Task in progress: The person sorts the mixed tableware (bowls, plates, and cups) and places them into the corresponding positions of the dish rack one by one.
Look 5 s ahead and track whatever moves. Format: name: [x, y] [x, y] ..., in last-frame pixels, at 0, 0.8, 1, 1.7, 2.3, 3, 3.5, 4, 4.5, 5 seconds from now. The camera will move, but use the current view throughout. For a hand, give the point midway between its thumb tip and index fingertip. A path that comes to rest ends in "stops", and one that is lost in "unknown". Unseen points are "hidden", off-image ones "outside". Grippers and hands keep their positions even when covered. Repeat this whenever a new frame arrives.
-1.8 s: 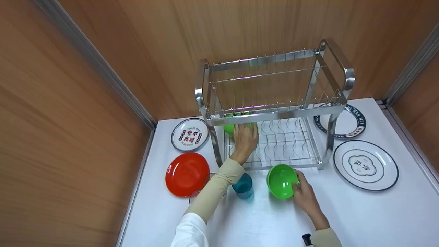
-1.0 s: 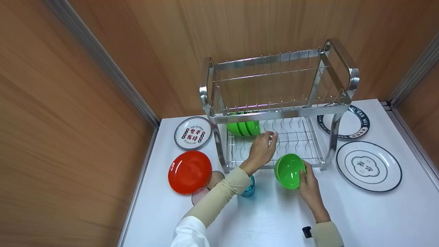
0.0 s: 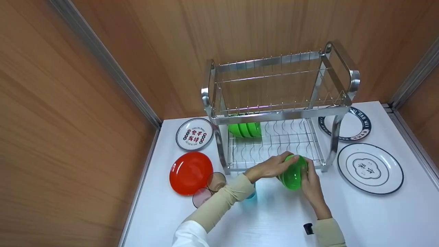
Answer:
green plastic bowl: [292, 172] [292, 162] [288, 155] [277, 135] [268, 126] [270, 122] [270, 122] [269, 124] [268, 125] [266, 123]
left hand: [295, 157] [292, 150] [287, 143] [276, 128] [273, 119] [271, 116] [275, 118] [276, 121] [275, 122] [271, 123]
right hand: [299, 161] [297, 161] [296, 163] [285, 176] [272, 182] [260, 187] [258, 189] [261, 189] stops

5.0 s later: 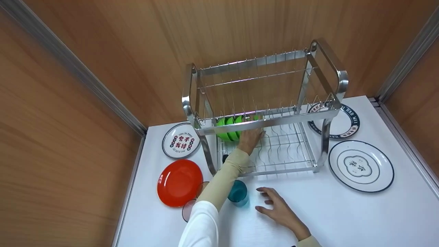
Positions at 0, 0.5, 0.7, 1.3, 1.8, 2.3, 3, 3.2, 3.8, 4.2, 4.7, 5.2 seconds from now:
teal translucent cup: [238, 193] [238, 193] [238, 193] [238, 193] [238, 192] [236, 192] [242, 192] [246, 191] [257, 190] [266, 191] [271, 184] [272, 184]
left hand: [260, 125] [259, 123] [258, 122] [254, 123] [256, 119] [256, 119] [255, 127] [256, 133] [265, 151] [271, 168] [272, 178] [270, 180]
right hand: [253, 198] [252, 198] [252, 199] [245, 196] [238, 192] [232, 191] [236, 189] [240, 189] [252, 187] [259, 184] [264, 186] [268, 185]

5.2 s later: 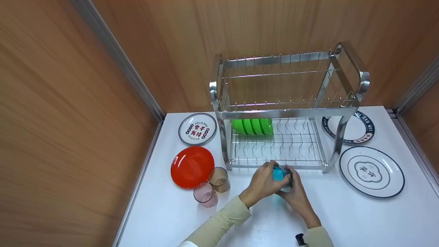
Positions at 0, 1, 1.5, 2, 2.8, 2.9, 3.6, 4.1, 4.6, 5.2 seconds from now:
teal translucent cup: [281, 177] [285, 181] [287, 182] [288, 181] [294, 173] [295, 171] [302, 161] [304, 155] [304, 151] [301, 150]
left hand: [281, 171] [283, 184] [285, 183] [283, 182] [250, 186] [246, 187] [227, 193] [210, 195] [202, 193] [203, 193]
right hand: [277, 177] [286, 172] [282, 174] [284, 174] [291, 167] [292, 165] [300, 155] [303, 149] [302, 145] [300, 144]

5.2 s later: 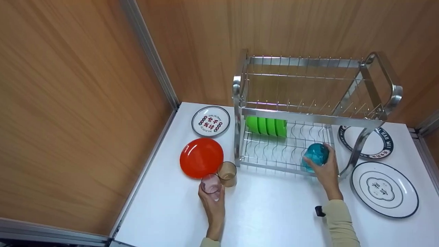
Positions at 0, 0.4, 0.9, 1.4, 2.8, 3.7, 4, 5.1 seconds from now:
pink translucent cup: [212, 186] [212, 187] [209, 187] [208, 189] [252, 194] [273, 197] [273, 198] [275, 201]
left hand: [209, 185] [210, 185] [207, 185] [207, 187] [251, 192] [274, 195] [274, 195] [270, 185]
right hand: [314, 151] [311, 150] [313, 152] [317, 156] [300, 174] [275, 180] [269, 187] [274, 194]

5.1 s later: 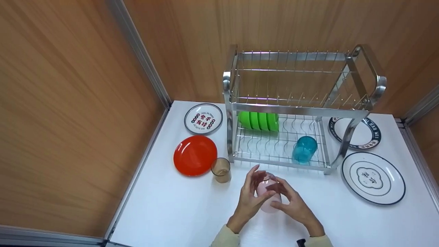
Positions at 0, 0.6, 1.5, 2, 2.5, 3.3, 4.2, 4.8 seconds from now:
pink translucent cup: [269, 194] [270, 186] [273, 178] [278, 169] [279, 161] [279, 150] [274, 146] [275, 146]
left hand: [263, 178] [273, 182] [258, 175] [232, 173] [217, 171] [219, 170] [219, 167] [219, 167]
right hand: [268, 188] [265, 187] [268, 177] [272, 168] [274, 160] [274, 149] [269, 145] [270, 145]

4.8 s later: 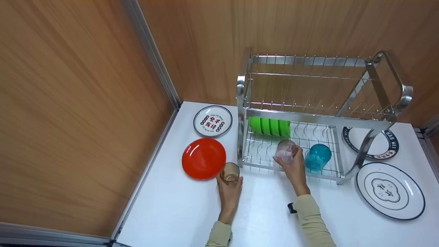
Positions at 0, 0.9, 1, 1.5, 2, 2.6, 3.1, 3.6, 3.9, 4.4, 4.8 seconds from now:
amber translucent cup: [230, 174] [232, 177] [234, 178] [253, 183] [265, 186] [269, 186] [270, 184] [274, 185] [272, 184] [270, 178] [267, 172]
left hand: [228, 171] [231, 175] [233, 177] [251, 183] [264, 185] [269, 186] [264, 182] [262, 175] [270, 177] [272, 177] [266, 172]
right hand: [282, 152] [285, 149] [286, 150] [285, 160] [273, 169] [264, 179] [271, 178] [269, 186] [266, 183] [264, 178] [261, 170]

